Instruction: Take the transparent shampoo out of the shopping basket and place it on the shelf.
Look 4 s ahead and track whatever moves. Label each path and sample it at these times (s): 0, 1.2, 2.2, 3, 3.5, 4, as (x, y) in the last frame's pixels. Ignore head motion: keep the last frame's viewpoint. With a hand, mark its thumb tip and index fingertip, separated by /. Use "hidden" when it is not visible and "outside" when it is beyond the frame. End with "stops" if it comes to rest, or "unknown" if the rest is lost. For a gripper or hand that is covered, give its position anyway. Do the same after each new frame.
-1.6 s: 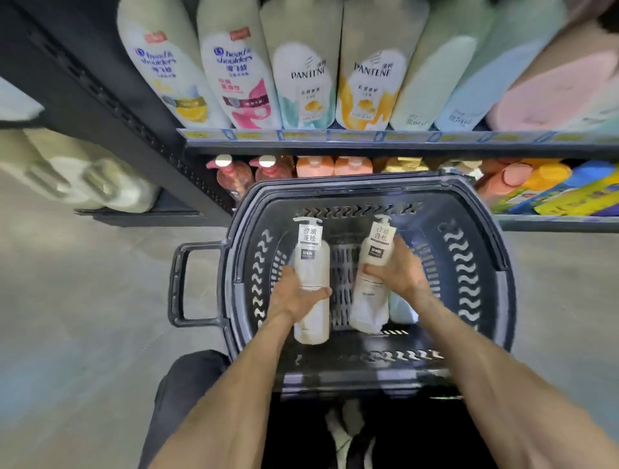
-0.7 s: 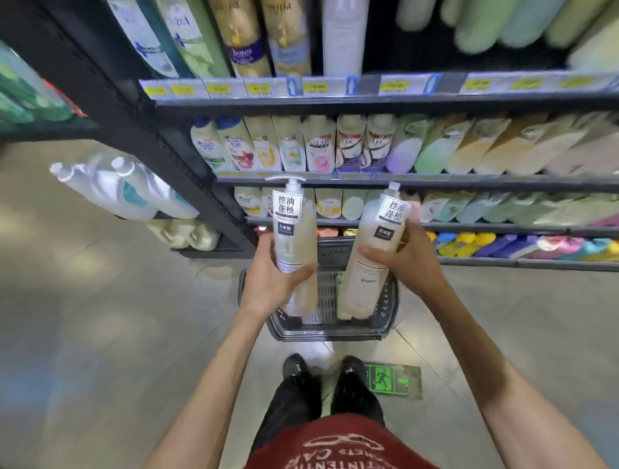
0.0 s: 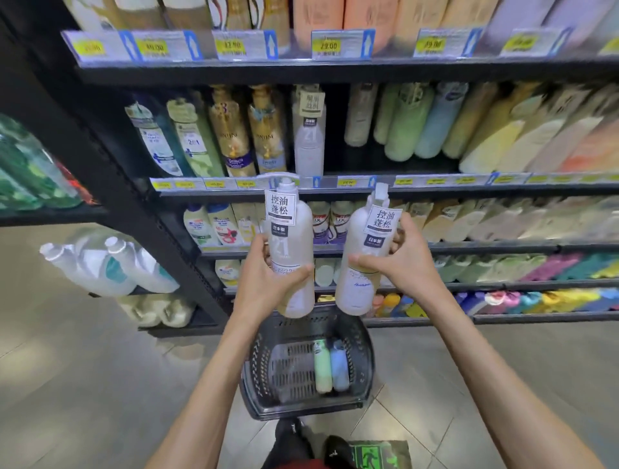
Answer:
translucent white pump shampoo bottle: (367, 255) (399, 128) (348, 137) stops
translucent white pump shampoo bottle: (290, 250) (298, 168) (298, 165) (298, 166) (300, 169) (321, 177)
left hand: (313, 268)/(282, 241) (321, 182)/(288, 160) (321, 176)/(287, 158) (319, 179)/(288, 159) (321, 180)/(290, 163) (341, 188)/(313, 170)
right hand: (350, 260)/(374, 219) (397, 119)/(422, 124) (336, 138)/(349, 137) (330, 136)/(344, 144) (333, 137)/(353, 145) (354, 138)/(366, 128)

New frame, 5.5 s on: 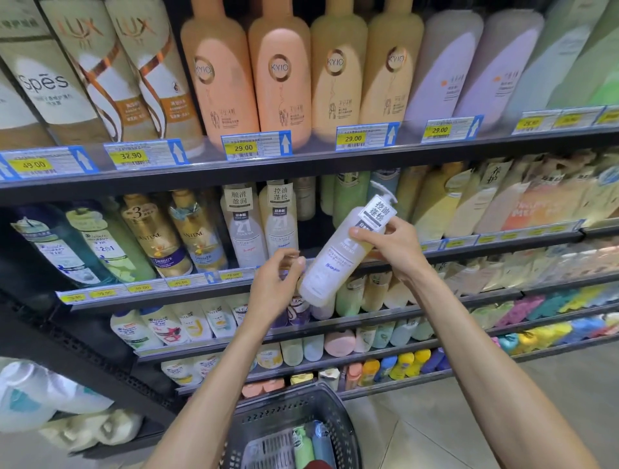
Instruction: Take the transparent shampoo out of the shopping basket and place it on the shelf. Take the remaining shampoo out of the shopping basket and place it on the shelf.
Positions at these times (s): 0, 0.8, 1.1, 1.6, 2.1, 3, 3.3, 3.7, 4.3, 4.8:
translucent white pump shampoo bottle: (343, 251) (351, 222) (333, 222) (318, 221) stops
left hand: (301, 260)/(300, 254) (288, 278)/(284, 267) (287, 276)/(283, 266) (284, 276)/(283, 267) (290, 277)/(283, 265) (288, 282)/(284, 266) (285, 281)/(282, 261) (261, 305)/(254, 275) (256, 344)/(245, 314) (268, 424)/(256, 395)
right hand: (351, 231)/(359, 225) (353, 212)/(370, 203) (331, 211)/(344, 201) (310, 211)/(333, 217) (313, 212)/(327, 200) (313, 214)/(325, 220) (319, 217)/(336, 219) (330, 283)/(336, 257) (319, 332)/(321, 303) (330, 397)/(330, 376)

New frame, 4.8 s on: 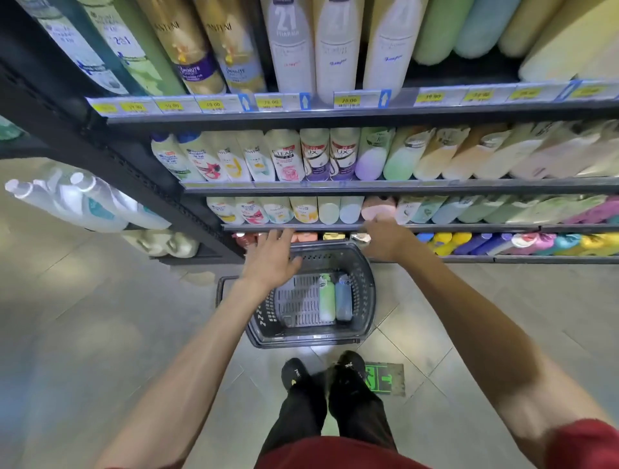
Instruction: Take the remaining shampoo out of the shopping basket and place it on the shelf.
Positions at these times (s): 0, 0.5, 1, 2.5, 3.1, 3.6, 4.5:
green pump shampoo bottle: (327, 298) (327, 298) (327, 298) (324, 299) (306, 300) (301, 302) (283, 261)
blue pump shampoo bottle: (343, 298) (343, 298) (343, 298) (342, 297) (342, 297) (338, 295) (343, 252)
left hand: (299, 258)/(290, 234) (301, 290)/(294, 281) (310, 291)/(305, 282) (331, 301)/(326, 295) (313, 301)/(302, 293) (308, 303)/(301, 298) (302, 273)/(271, 249)
right hand: (362, 248)/(365, 231) (343, 288)/(347, 276) (338, 293)/(343, 282) (339, 290)/(349, 283) (332, 295)/(344, 292) (329, 293)/(338, 288) (328, 256)/(347, 227)

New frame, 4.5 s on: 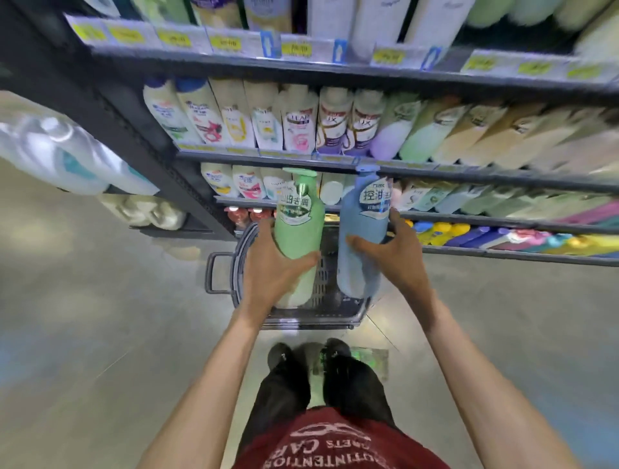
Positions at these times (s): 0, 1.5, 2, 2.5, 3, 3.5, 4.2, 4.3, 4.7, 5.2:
green pump shampoo bottle: (297, 239) (447, 55) (478, 13) (487, 9) (493, 2) (486, 1) (487, 17) (487, 18) (489, 35) (522, 67)
blue pump shampoo bottle: (363, 233) outside outside outside outside outside outside outside outside outside
left hand: (320, 253)/(284, 224) (493, 83)/(429, 23) (527, 39)/outside (531, 38)/outside (536, 31)/outside (525, 35)/outside (521, 49)/outside (521, 51)/outside (526, 67)/(471, 17) (543, 106)/(497, 57)
right hand: (349, 235)/(370, 207) (560, 60)/outside outside outside outside outside outside outside outside (551, 29)/(570, 1)

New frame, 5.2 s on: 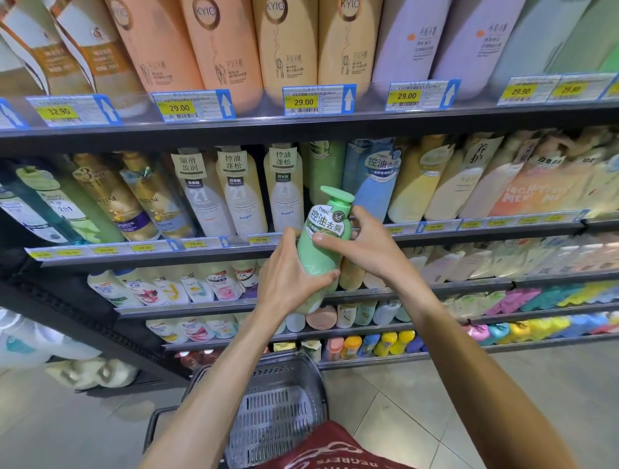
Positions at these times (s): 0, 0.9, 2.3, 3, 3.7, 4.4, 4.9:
green pump shampoo bottle: (321, 250) (345, 232) (324, 190) stops
left hand: (339, 272)/(302, 247) (316, 252)/(302, 223) (267, 261)/(274, 236) (273, 252)/(276, 234) (274, 254)/(275, 237) (273, 259)/(276, 239) (281, 264)/(279, 235)
right hand: (314, 237)/(330, 216) (341, 228)/(353, 189) (315, 195)/(339, 172) (312, 186)/(344, 180) (315, 187)/(335, 172) (327, 186)/(347, 165) (345, 204)/(358, 170)

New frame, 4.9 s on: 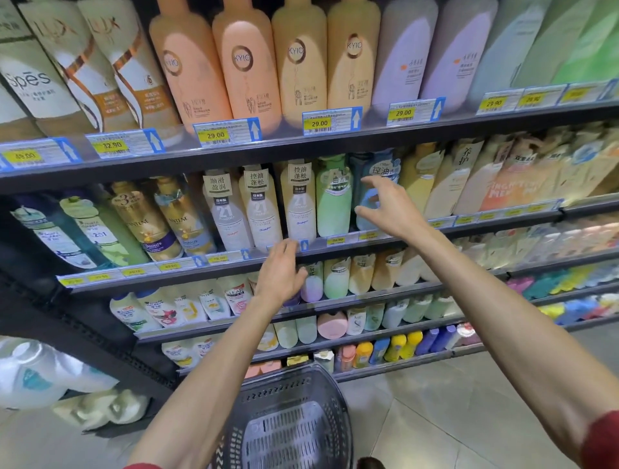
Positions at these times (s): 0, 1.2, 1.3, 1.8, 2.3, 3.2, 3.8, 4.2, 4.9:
green pump shampoo bottle: (334, 197) (341, 195) (342, 194) (344, 194) (344, 194) (347, 193) (347, 194) (342, 184) (342, 184)
left hand: (301, 269)/(296, 243) (350, 193)/(329, 193) (353, 190)/(329, 195) (358, 190)/(330, 203) (354, 187)/(331, 204) (348, 199)/(326, 194) (346, 198)/(324, 192) (344, 198)/(323, 171) (265, 210)/(234, 179)
right hand: (357, 208)/(364, 178) (370, 194)/(394, 188) (370, 194)/(395, 189) (369, 192)/(394, 191) (369, 191)/(395, 190) (375, 197)/(402, 185) (380, 196)/(399, 184) (377, 205)/(387, 170) (300, 209)/(312, 169)

